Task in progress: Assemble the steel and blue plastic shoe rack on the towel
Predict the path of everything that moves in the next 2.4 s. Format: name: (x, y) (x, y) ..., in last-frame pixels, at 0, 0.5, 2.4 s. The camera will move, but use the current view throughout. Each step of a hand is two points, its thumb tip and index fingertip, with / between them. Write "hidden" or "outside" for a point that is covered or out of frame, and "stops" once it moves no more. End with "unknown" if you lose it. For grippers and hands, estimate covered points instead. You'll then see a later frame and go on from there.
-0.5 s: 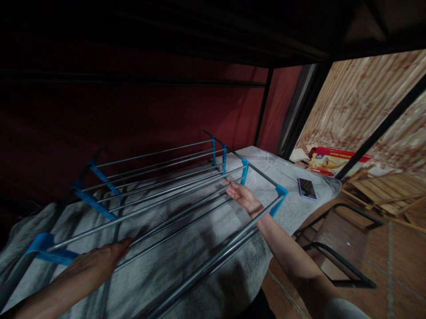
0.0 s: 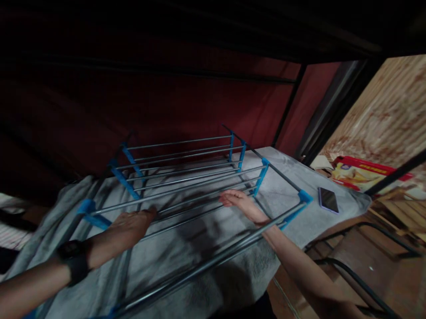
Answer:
thin steel rod: (200, 200) (211, 194) (208, 195)
right hand: (226, 196)/(221, 197) (182, 210)/(169, 208) (189, 206)/(172, 204)

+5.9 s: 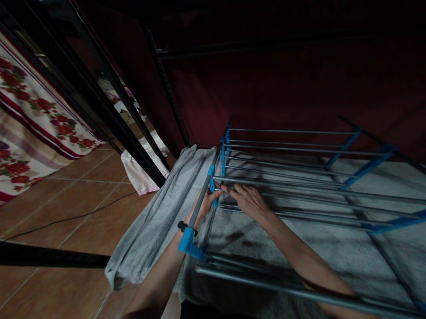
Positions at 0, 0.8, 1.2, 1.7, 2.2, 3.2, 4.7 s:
thin steel rod: (296, 199) (298, 197) (295, 211) (295, 209) (298, 209) (303, 211) (301, 207)
right hand: (237, 196)/(223, 189) (237, 198)/(224, 188) (246, 213)/(242, 209) (249, 208)/(244, 209) (251, 208)/(246, 209) (252, 210)/(245, 208) (254, 217)/(248, 216)

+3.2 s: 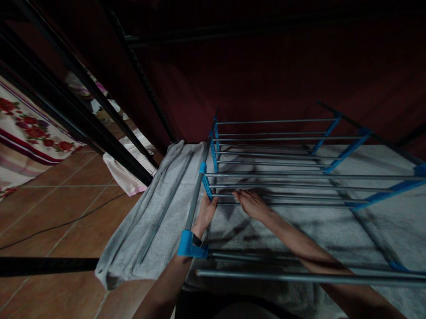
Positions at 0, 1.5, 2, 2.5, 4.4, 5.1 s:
steel and blue plastic shoe rack: (286, 180) (284, 179) (288, 180) (290, 180) (270, 173) (274, 173)
thin steel rod: (285, 197) (284, 192) (287, 191) (289, 187) hidden (273, 184)
left hand: (217, 196)/(216, 191) (220, 193)/(218, 195) (222, 194)/(218, 197) (227, 196)/(224, 199) (228, 196)/(223, 195) (229, 196)/(224, 195)
right hand: (239, 200)/(233, 199) (241, 206)/(236, 206) (237, 209)/(235, 207) (241, 208)/(238, 206) unknown

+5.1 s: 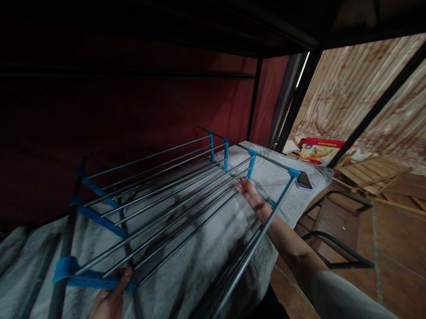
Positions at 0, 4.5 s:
steel and blue plastic shoe rack: (183, 202) (194, 202)
thin steel rod: (190, 211) (202, 212)
right hand: (243, 180)/(243, 179) (232, 205)/(232, 205)

